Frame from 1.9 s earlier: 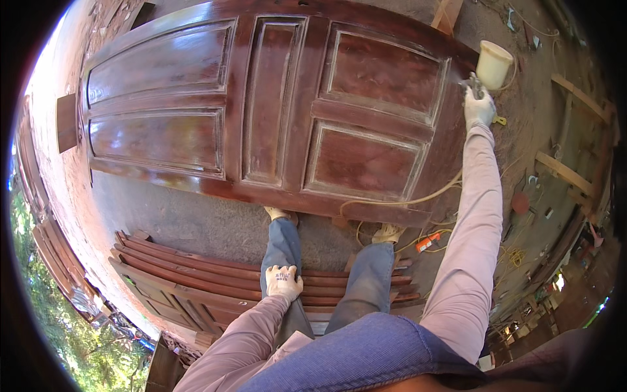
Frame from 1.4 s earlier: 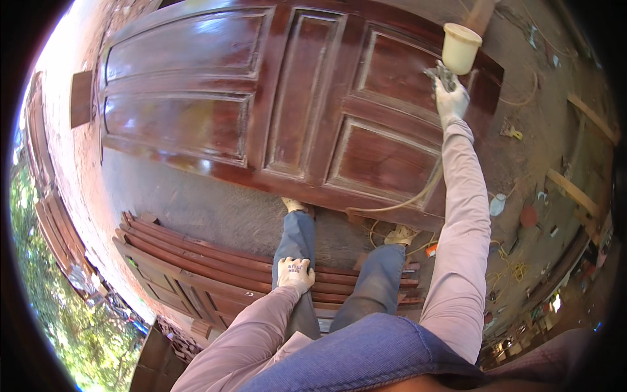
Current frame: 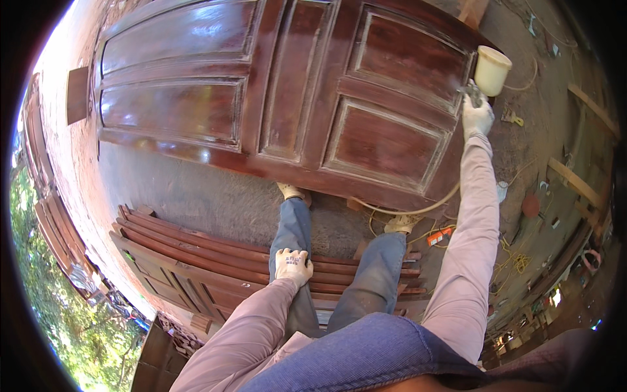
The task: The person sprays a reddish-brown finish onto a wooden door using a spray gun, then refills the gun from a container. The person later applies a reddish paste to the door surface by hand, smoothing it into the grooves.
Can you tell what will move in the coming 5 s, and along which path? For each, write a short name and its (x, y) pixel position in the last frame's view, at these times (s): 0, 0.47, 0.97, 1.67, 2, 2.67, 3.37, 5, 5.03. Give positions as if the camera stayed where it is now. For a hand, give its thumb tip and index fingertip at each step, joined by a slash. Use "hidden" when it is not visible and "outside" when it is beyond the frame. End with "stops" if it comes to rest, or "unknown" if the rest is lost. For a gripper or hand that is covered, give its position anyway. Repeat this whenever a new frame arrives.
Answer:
spray gun with cream paint cup: (481, 86) (323, 18) (441, 72) (457, 89) (334, 38) (465, 108) (418, 94) (464, 145) (457, 137)
round cream cup lid: (495, 56) outside (455, 39) (472, 58) outside (480, 79) (427, 56) (479, 116) (471, 107)
long tan air hose: (411, 212) (327, 156) (396, 196) (394, 221) (332, 172) (403, 218) (377, 230) (368, 269) (366, 266)
right hand: (467, 94)/(475, 89) (305, 30)/(308, 24) (423, 81)/(430, 76) (441, 99)/(449, 94) (323, 50)/(326, 40) (448, 118)/(455, 114) (402, 107)/(411, 100) (452, 156)/(461, 151) (442, 151)/(451, 145)

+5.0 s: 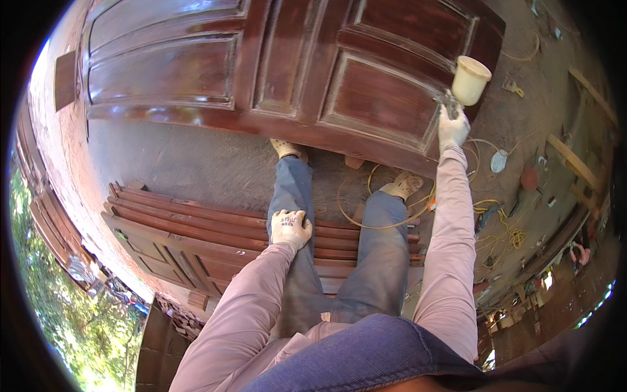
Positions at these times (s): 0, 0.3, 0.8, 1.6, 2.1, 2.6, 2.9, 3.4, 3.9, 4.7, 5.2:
spray gun with cream paint cup: (459, 95) (351, 42) (344, 47) (471, 129) (311, 60) (415, 114) (476, 153) (407, 124) (285, 87) (476, 174) (367, 127)
round cream cup lid: (474, 67) (362, 5) (354, 8) (487, 101) (323, 22) (435, 83) (497, 130) (423, 92) (294, 50) (494, 152) (379, 91)
long tan air hose: (367, 226) (330, 177) (323, 180) (379, 231) (298, 186) (337, 217) (361, 233) (335, 231) (286, 198) (362, 237) (314, 223)
left hand: (308, 222)/(303, 219) (299, 219)/(296, 218) (299, 223)/(296, 221) (303, 242)/(278, 231) (285, 239)/(275, 226) (288, 239)/(280, 228) (291, 240)/(283, 230) (287, 239)/(280, 230) (286, 241)/(279, 231) (293, 240)/(284, 230) (287, 241)/(280, 232)
right hand: (445, 107)/(453, 102) (334, 57)/(341, 44) (331, 63)/(336, 54) (453, 135)/(461, 128) (294, 77)/(300, 67) (393, 124)/(403, 117) (459, 158)/(468, 156) (389, 137)/(398, 130) (274, 105)/(281, 96) (456, 178)/(466, 177) (349, 140)/(357, 131)

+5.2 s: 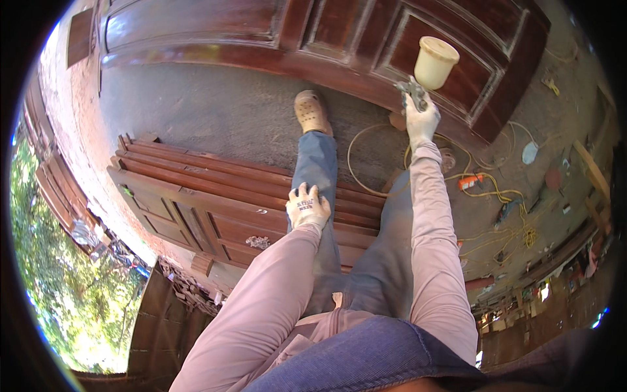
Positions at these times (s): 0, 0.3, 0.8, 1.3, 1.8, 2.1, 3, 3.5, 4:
spray gun with cream paint cup: (424, 82) (343, 41) (357, 96) (409, 122) (364, 56) (440, 98) (392, 188) (563, 275) (592, 274)
round cream cup lid: (440, 49) (356, 3) (357, 60) (421, 118) (400, 49) (471, 100) (405, 166) (586, 260) hidden
long tan air hose: (357, 179) (332, 158) (355, 172) (346, 156) (334, 169) (357, 181) (420, 254) (503, 315) (539, 317)
left hand: (321, 200)/(313, 189) (320, 199)/(312, 188) (322, 108)/(282, 86) (416, 144)/(401, 107) (330, 206)/(323, 194) (331, 205)/(324, 196) (383, 202)/(374, 169) (560, 281)/(559, 275) (600, 268)/(595, 271)
right hand: (404, 93)/(412, 86) (329, 59)/(331, 51) (353, 126)/(353, 104) (377, 129)/(380, 113) (341, 64)/(342, 64) (418, 99)/(420, 101) (390, 215)/(398, 197) (505, 302)/(514, 296) (543, 299)/(550, 293)

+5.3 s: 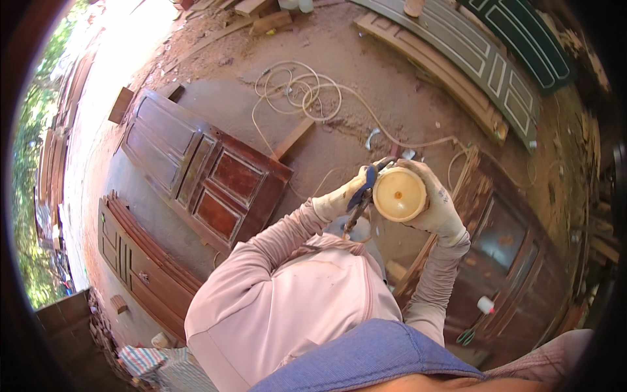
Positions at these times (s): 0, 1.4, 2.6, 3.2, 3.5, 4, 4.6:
spray gun with cream paint cup: (382, 189) outside outside outside outside outside (373, 6)
round cream cup lid: (399, 194) outside outside outside outside outside outside
long tan air hose: (304, 90) (295, 23) (326, 0) (296, 24) (294, 24) (297, 38) (304, 42)
left hand: (370, 175)/(389, 163) outside outside outside/(321, 0) outside outside (366, 7)/(366, 5)
right hand: (394, 215)/(404, 163) (385, 6)/outside outside outside outside outside outside

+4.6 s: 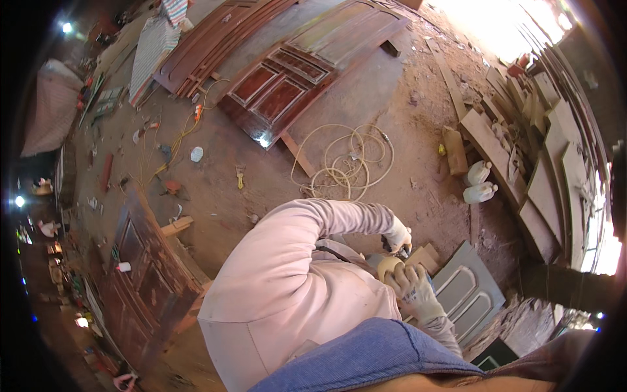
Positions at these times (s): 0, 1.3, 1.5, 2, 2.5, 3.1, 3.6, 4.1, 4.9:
spray gun with cream paint cup: (394, 261) (404, 250) (404, 255) (426, 296) (448, 324) (450, 320) (451, 318) (451, 308) (427, 279)
round cream cup lid: (401, 275) hidden hidden (431, 287) (455, 313) (456, 310) (459, 312) (461, 301) (434, 268)
long tan air hose: (344, 164) (420, 218) (423, 221) (427, 239) (439, 249) (433, 239) (449, 250) (455, 256) (414, 231)
small dark bottle cap: hidden (438, 338) (438, 336) (438, 338) (439, 333) (443, 331) (444, 355) (436, 344) hidden
left hand: (390, 250)/(402, 254) (404, 255)/(406, 243) (404, 259)/(407, 246) (423, 297)/(430, 280) (444, 329)/(454, 305) (440, 321)/(455, 305) (445, 322)/(460, 303) (447, 302)/(465, 295) (427, 277)/(431, 268)
right hand: (397, 288)/(390, 273) (441, 339)/(436, 346) (441, 335)/(436, 342) (438, 334)/(437, 342) (443, 328)/(438, 334) (438, 330)/(442, 331) (444, 348)/(451, 350) (436, 340)/(441, 343) (433, 338)/(440, 335)

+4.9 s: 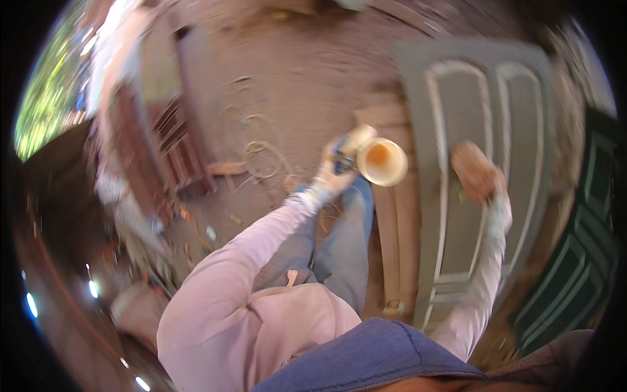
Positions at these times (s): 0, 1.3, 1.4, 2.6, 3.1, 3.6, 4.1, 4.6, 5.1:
spray gun with cream paint cup: (363, 162) (349, 203) (345, 203) (174, 277) (151, 256) (139, 236) (128, 224) (143, 206) (154, 185)
round cream cup lid: (359, 139) (336, 179) (331, 178) (164, 279) (139, 255) (129, 229) (119, 223) (137, 201) (149, 183)
long tan air hose: (261, 157) (203, 179) (198, 180) (158, 254) (150, 245) (140, 235) (131, 229) (146, 218) (159, 189)
left hand: (360, 160)/(357, 144) (331, 213)/(323, 176) (328, 214)/(319, 176) (185, 274)/(176, 266) (157, 253)/(154, 250) (142, 236)/(143, 238) (133, 222)/(133, 222) (145, 208)/(148, 210) (181, 201)/(183, 203)
right hand: (488, 197)/(494, 184) (482, 153)/(496, 141) (458, 148)/(463, 130) (175, 285)/(167, 286) (148, 257)/(139, 259) (133, 235)/(126, 227) (122, 226)/(117, 221) (147, 214)/(143, 207) (157, 188)/(156, 186)

